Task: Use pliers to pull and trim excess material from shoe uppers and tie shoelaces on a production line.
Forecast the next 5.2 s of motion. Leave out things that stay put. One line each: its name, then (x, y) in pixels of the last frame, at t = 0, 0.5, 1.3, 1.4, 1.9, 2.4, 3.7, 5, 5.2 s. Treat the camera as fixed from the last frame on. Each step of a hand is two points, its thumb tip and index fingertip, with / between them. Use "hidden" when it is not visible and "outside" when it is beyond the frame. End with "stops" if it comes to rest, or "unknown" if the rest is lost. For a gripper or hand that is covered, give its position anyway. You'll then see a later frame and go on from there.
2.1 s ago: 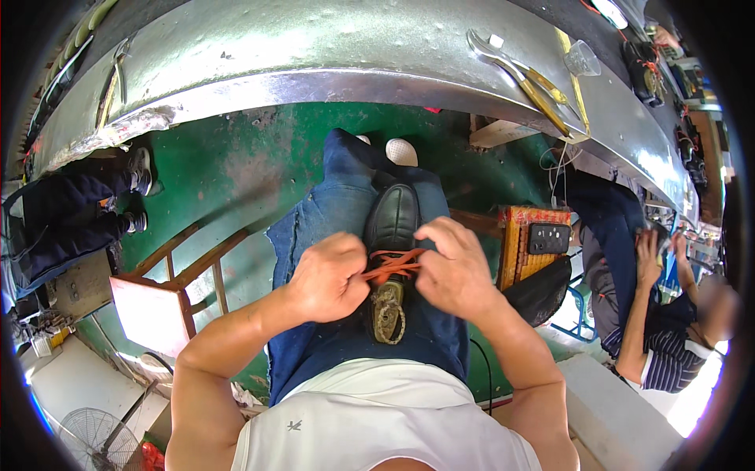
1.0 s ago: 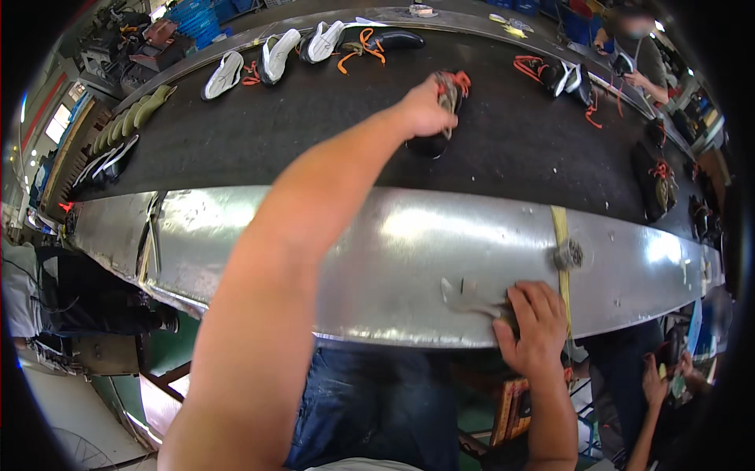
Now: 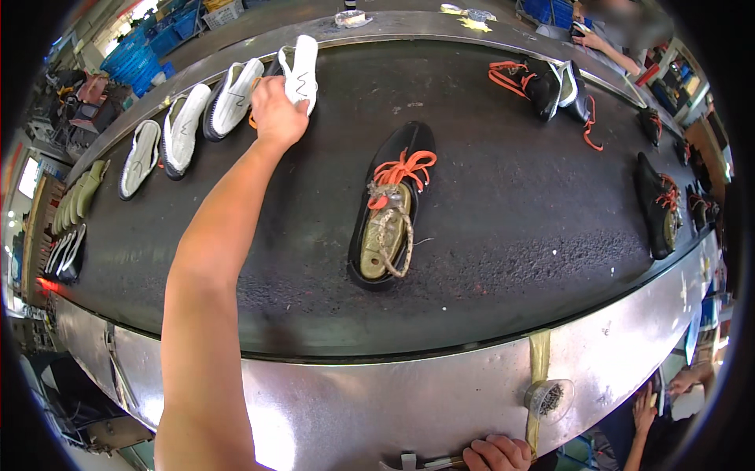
black shoe with orange laces and white bottom: (298, 75) (300, 108) (300, 108) (300, 108) (300, 108) (300, 108) hidden hidden hidden
black shoe with orange laces and white bottom: (234, 98) (239, 96) (171, 339) (194, 427) outside outside outside outside outside
metal pliers with yellow handles: (446, 463) (437, 462) (434, 450) (434, 457) outside outside outside outside outside
left hand: (309, 95)/(286, 81) (248, 102)/(212, 101) (167, 402)/(189, 367) outside/(217, 429) outside outside outside outside outside
right hand: outside/(469, 451) outside/(463, 450) (432, 460)/(454, 444) outside/(454, 456) outside outside outside outside outside

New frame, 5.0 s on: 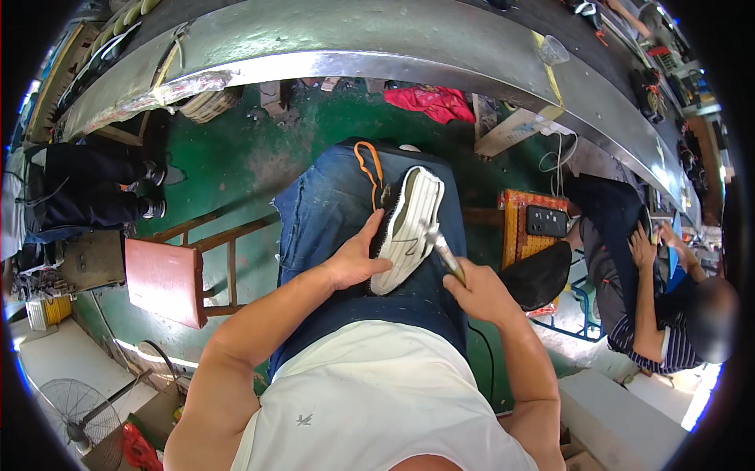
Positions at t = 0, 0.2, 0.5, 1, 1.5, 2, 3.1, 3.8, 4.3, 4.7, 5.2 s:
black shoe with orange laces and white bottom: (406, 230) (413, 233) (405, 229) (408, 223) (408, 219) (413, 218) (412, 224) (409, 187) (400, 228) stops
metal pliers with yellow handles: (448, 257) (440, 257) (422, 261) (430, 227) (432, 219) (456, 238) (417, 260) (472, 264) (454, 266) (438, 242) (426, 240)
left hand: (388, 265)/(381, 212) (391, 265)/(382, 215) (373, 217)/(384, 216) (381, 221)/(380, 208) (400, 231)/(375, 204) (406, 243)/(413, 207) (387, 263)/(371, 222) (401, 208)/(377, 139) (411, 207)/(402, 188) (385, 220)/(383, 215) (384, 209)/(393, 200)
right hand: (447, 277)/(451, 263) (445, 270)/(448, 251) (426, 282)/(433, 272) (442, 247)/(443, 221) (442, 232)/(445, 219) (457, 260)/(463, 251) (417, 273)/(428, 272) (464, 291)/(459, 275) (457, 291)/(453, 269) (445, 267)/(444, 240) (426, 261)/(436, 255)

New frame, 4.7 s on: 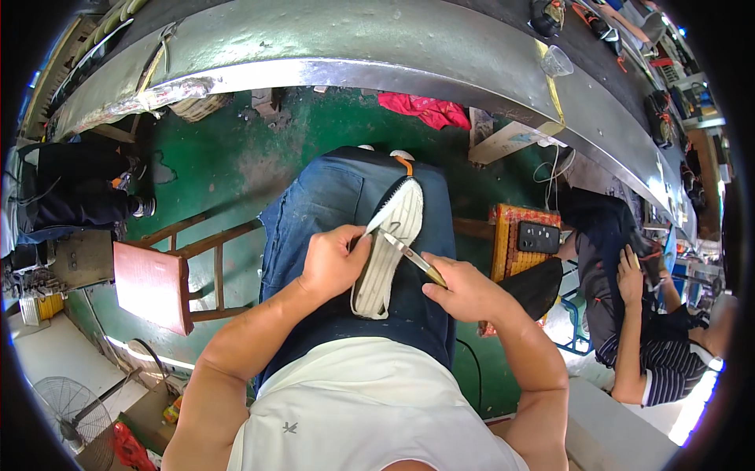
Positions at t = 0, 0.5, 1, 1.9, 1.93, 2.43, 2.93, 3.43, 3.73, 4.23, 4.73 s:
metal pliers with yellow handles: (420, 263) (408, 259) (412, 254) (434, 239) (435, 244) (399, 284) (408, 298) (390, 310) (407, 321) (425, 300) (474, 214)
left hand: (365, 239)/(364, 232) (365, 226)/(376, 215) (388, 229)/(381, 208) (398, 233)/(390, 227) (397, 233)/(390, 226) (399, 236)/(393, 229) (393, 257)/(387, 227) (389, 259)/(376, 222) (389, 258)/(377, 218) (385, 291)/(364, 236) (370, 209)/(389, 215)
right hand: (426, 289)/(426, 260) (407, 282)/(418, 273) (404, 275)/(406, 279) (429, 256)/(438, 263) (433, 267)/(441, 272) (417, 300)/(425, 282) (411, 318)/(418, 309) (404, 327)/(410, 318) (412, 336)/(414, 331) (423, 315)/(425, 328) (474, 233)/(477, 237)

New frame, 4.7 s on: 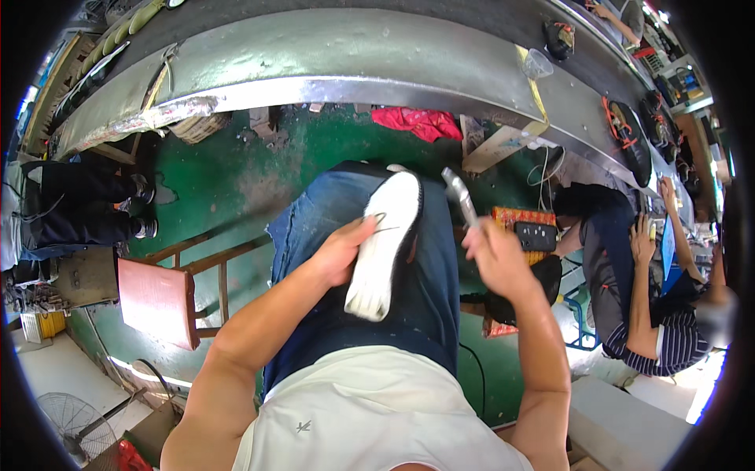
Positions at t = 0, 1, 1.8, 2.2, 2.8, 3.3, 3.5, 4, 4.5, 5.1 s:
black shoe with orange laces and white bottom: (385, 245) (368, 221) (365, 216) (363, 220) (365, 215) (361, 210) (367, 217) (364, 209) (369, 220) (369, 218)
metal pliers with yellow handles: (468, 212) (470, 89) stops
left hand: (369, 214)/(387, 221) (361, 217)/(363, 216) (354, 214)/(352, 201) (346, 218)/(335, 208) (339, 210)/(331, 210) (375, 205)/(356, 226) (362, 227)/(350, 222) (353, 221)/(333, 223) (340, 222)/(356, 233) (360, 237)/(361, 224)
right hand: (470, 229)/(473, 235) (407, 228)/(423, 243) (379, 225)/(378, 228) (368, 235)/(363, 222) (398, 181)/(400, 192) (380, 239)/(385, 231) (390, 221)/(387, 215) (393, 171)/(396, 190) (394, 213)/(393, 208) (372, 221)/(368, 232)

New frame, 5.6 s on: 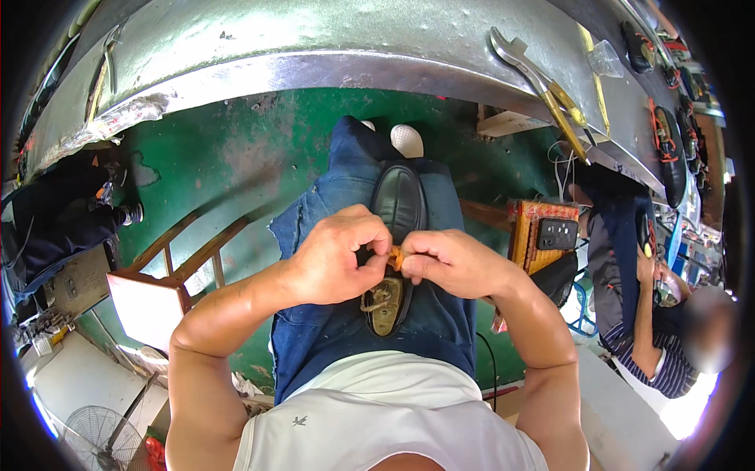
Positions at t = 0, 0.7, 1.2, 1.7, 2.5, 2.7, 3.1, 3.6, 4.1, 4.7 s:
black shoe with orange laces and white bottom: (394, 247) (435, 254) outside outside stops
black laceless shoe with white bottom: hidden hidden hidden hidden hidden hidden hidden hidden outside (217, 5)
black laceless shoe with white bottom: hidden hidden hidden hidden hidden hidden hidden hidden outside (151, 5)
left hand: (375, 254)/(372, 253) (298, 260)/(296, 240) outside outside unknown
right hand: (406, 264)/(413, 266) (482, 308)/(462, 249) outside outside outside outside outside outside (213, 104)/(223, 64) (410, 277)/(408, 249)

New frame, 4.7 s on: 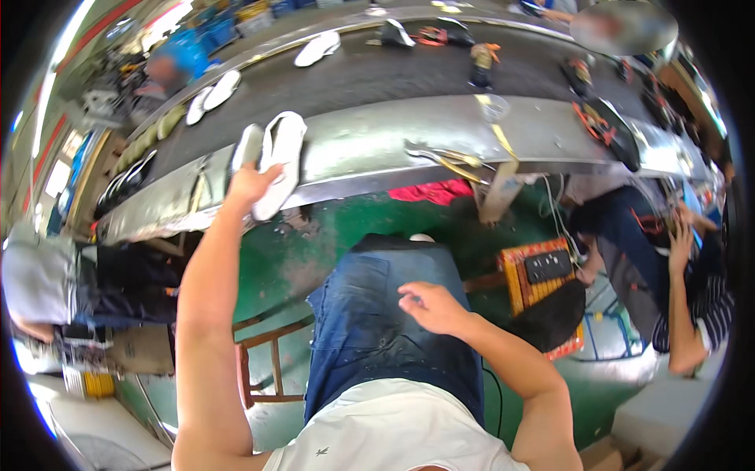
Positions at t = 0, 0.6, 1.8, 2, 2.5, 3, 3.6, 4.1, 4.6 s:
metal pliers with yellow handles: (446, 159) (446, 159) (418, 284) (425, 285) (428, 273) (441, 280) (436, 317) (434, 307) (440, 290)
black laceless shoe with white bottom: (281, 162) (385, 286) (376, 271) (376, 273) (379, 269) (391, 279) (409, 289) (402, 280) (393, 275)
black laceless shoe with white bottom: (245, 155) (249, 174) stops
left hand: (282, 168)/(265, 168) (386, 280)/(371, 245) (385, 261)/(390, 242) (387, 262)/(390, 241) (392, 254)/(395, 239) (391, 300)/(390, 280) (407, 330)/(392, 292) (390, 292)/(389, 285) (405, 299)/(401, 273)
right hand: (401, 304)/(402, 291) (400, 284)/(402, 262) (423, 308)/(422, 311) (428, 308)/(429, 306) (434, 290)/(439, 292) (424, 305)/(439, 294) (451, 331)/(444, 306) (452, 319)/(447, 296) (453, 302)/(453, 287)

